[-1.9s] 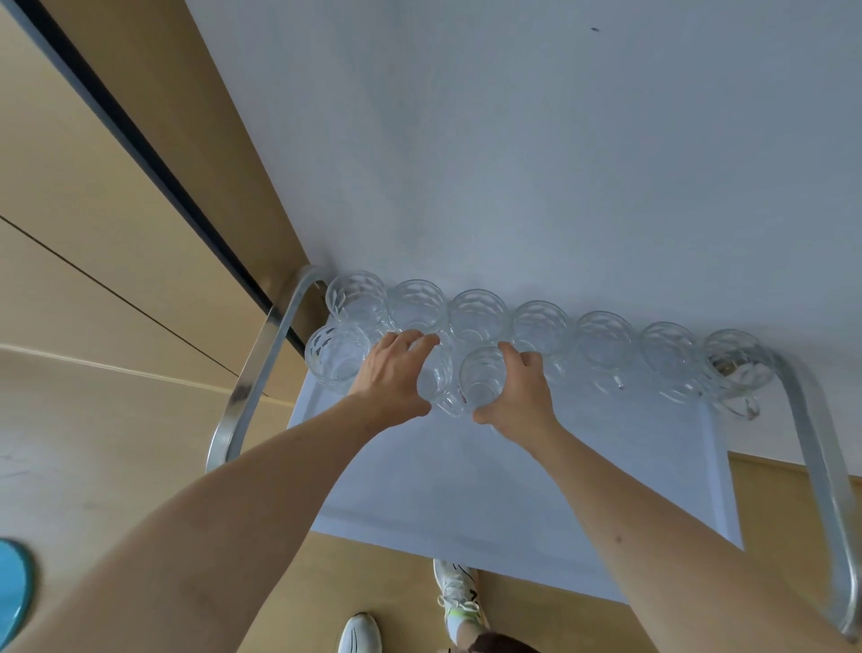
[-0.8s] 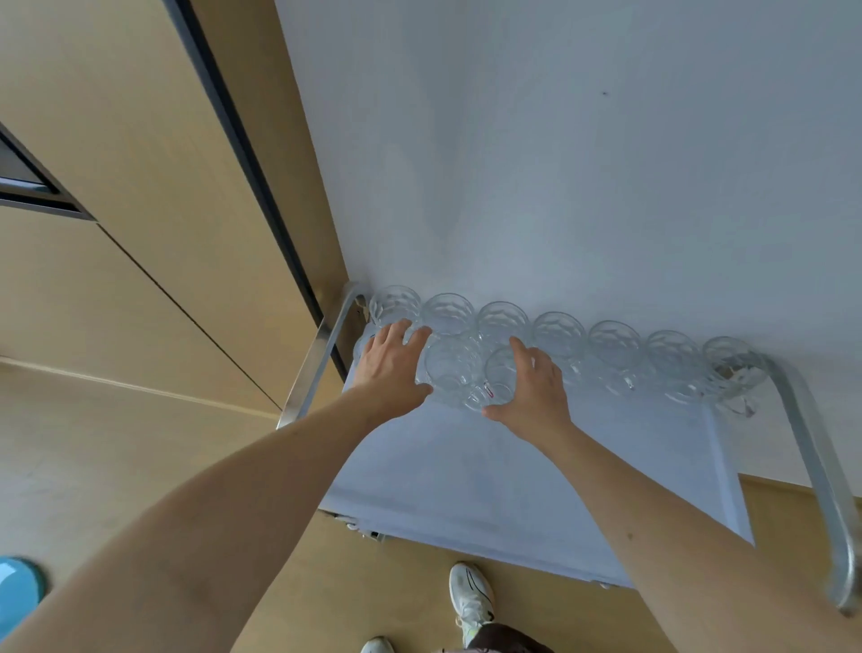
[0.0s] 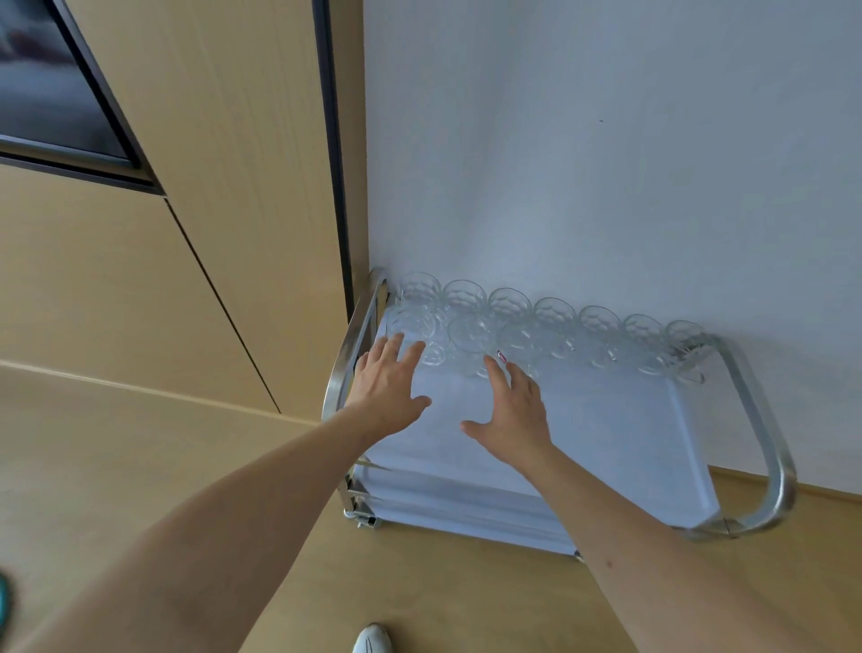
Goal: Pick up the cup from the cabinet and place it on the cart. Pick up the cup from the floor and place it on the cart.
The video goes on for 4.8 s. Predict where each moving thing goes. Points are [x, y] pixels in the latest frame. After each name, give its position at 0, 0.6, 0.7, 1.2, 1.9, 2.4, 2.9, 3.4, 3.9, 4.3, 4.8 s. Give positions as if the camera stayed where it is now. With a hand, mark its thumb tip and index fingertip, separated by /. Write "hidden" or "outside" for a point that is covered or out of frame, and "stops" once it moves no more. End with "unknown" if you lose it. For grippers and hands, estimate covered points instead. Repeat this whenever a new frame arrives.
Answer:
left hand: [429, 394]/[419, 337] [447, 416]/[435, 357] [440, 398]/[427, 344] [395, 350]/[405, 351] [399, 347]/[406, 350] [398, 346]/[407, 348] [400, 350]/[410, 346] [424, 401]/[422, 374] [435, 543]/[421, 493] [493, 560]/[484, 503] outside/[785, 606]
right hand: [460, 420]/[491, 355] [471, 445]/[500, 381] [467, 423]/[493, 367] [468, 361]/[464, 356] [463, 367]/[457, 348] [499, 358]/[537, 324] [486, 358]/[527, 325] [471, 424]/[495, 377] [475, 553]/[497, 492] [522, 581]/[554, 528] outside

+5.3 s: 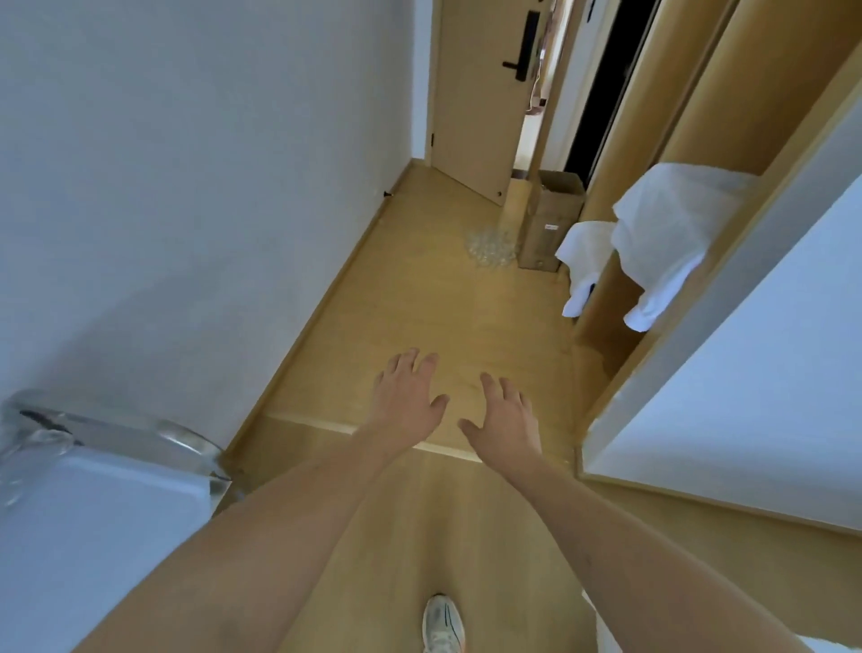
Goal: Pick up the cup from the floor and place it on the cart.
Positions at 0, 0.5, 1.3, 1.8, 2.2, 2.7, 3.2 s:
left hand: [446, 394]/[431, 351] [469, 282]/[454, 255] [463, 176]/[455, 164] [494, 153]/[486, 143] [498, 146]/[490, 139] [486, 147]/[479, 144] [484, 154]/[477, 154]
right hand: [459, 419]/[485, 374] [483, 297]/[504, 271] [472, 196]/[492, 185] [503, 170]/[518, 164] [509, 162]/[521, 159] [496, 164]/[508, 164] [497, 170]/[507, 174]

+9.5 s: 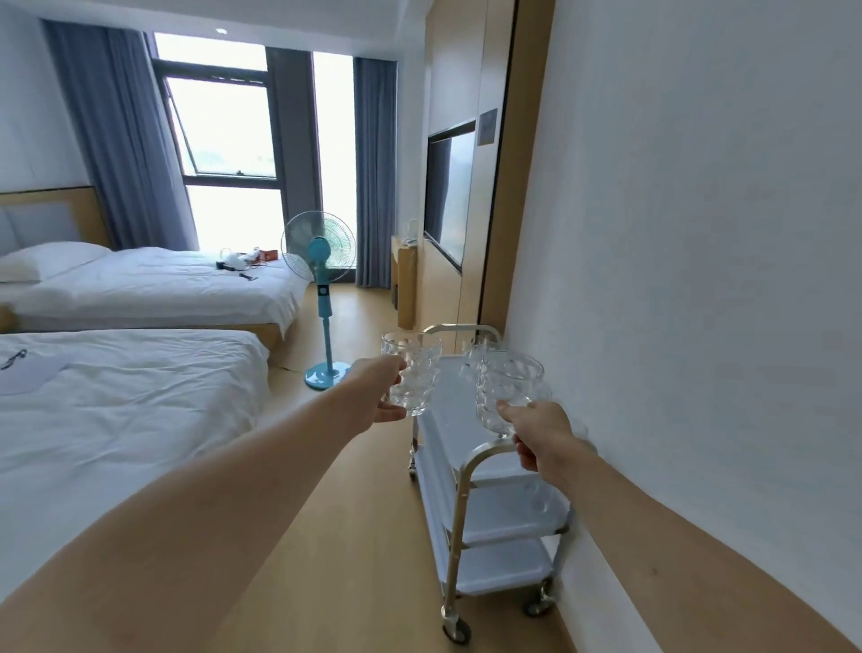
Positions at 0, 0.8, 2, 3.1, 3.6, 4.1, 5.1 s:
clear glass mug: [411, 373] [353, 360] [438, 349] [460, 375] stops
clear glass mug: [508, 390] [407, 377] [465, 368] [471, 386] [472, 387] [492, 381] [496, 377]
left hand: [404, 367]/[400, 375] [348, 359]/[346, 363] [435, 351]/[430, 356] [445, 379]/[445, 384] [448, 380]/[465, 363] [448, 380]/[468, 371] [456, 377]/[466, 373]
right hand: [498, 401]/[509, 421] [398, 392]/[405, 396] [455, 384]/[458, 384] [454, 397]/[451, 400] [457, 385]/[487, 404] [476, 383]/[506, 391] [472, 382]/[486, 389]

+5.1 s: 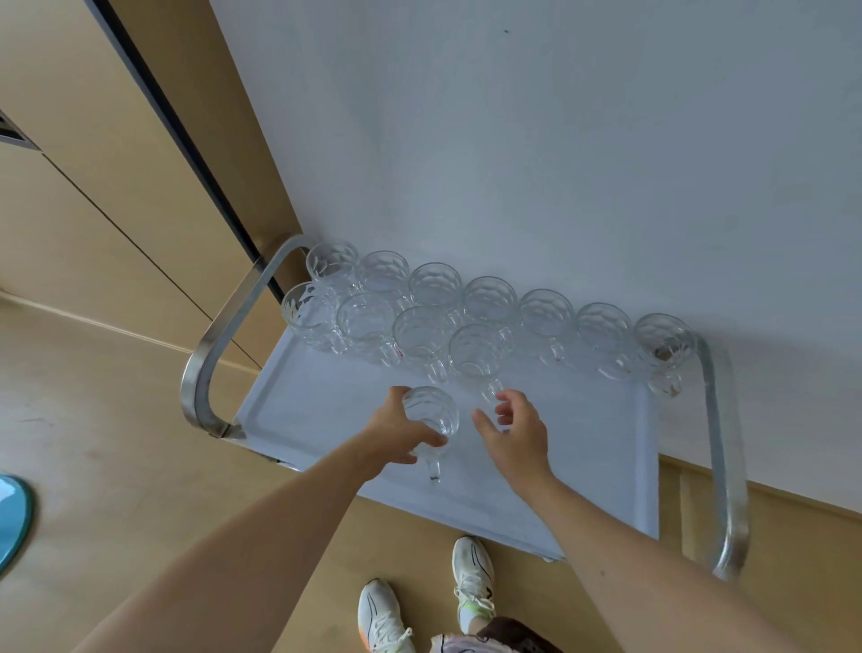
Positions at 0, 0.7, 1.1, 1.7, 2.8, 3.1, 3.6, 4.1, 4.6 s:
clear glass mug: [430, 417] [500, 433] [545, 395] [535, 371] hidden hidden hidden hidden hidden
left hand: [443, 439]/[416, 395] [462, 400]/[452, 412] [465, 439]/[449, 398] [485, 431]/[473, 393] [629, 446]/[649, 387] [846, 617]/outside outside unknown
right hand: [472, 412]/[497, 394] [477, 463]/[533, 405] [521, 420]/[575, 374] [507, 397]/[560, 348] [678, 511]/[774, 488] outside outside unknown

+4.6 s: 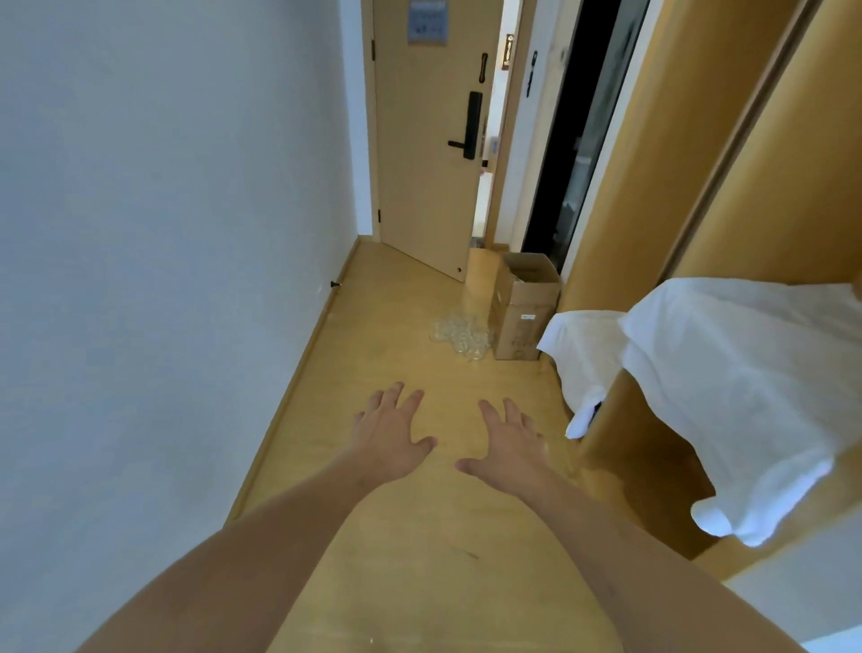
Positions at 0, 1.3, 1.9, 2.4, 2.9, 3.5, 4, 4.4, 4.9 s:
left hand: [434, 435]/[417, 387] [444, 282]/[435, 264] [447, 249]/[444, 236] [444, 242]/[441, 236] [458, 262]/[454, 257] [461, 318]/[458, 310] [464, 340]/[462, 326] [463, 342]/[463, 327] [463, 333]/[460, 320]
right hand: [453, 461]/[483, 400] [452, 297]/[472, 279] [453, 265]/[472, 256] [459, 253]/[477, 250] [472, 273]/[487, 273] [469, 327]/[484, 326] [467, 344]/[488, 338] [467, 345]/[486, 338] [470, 337]/[488, 332]

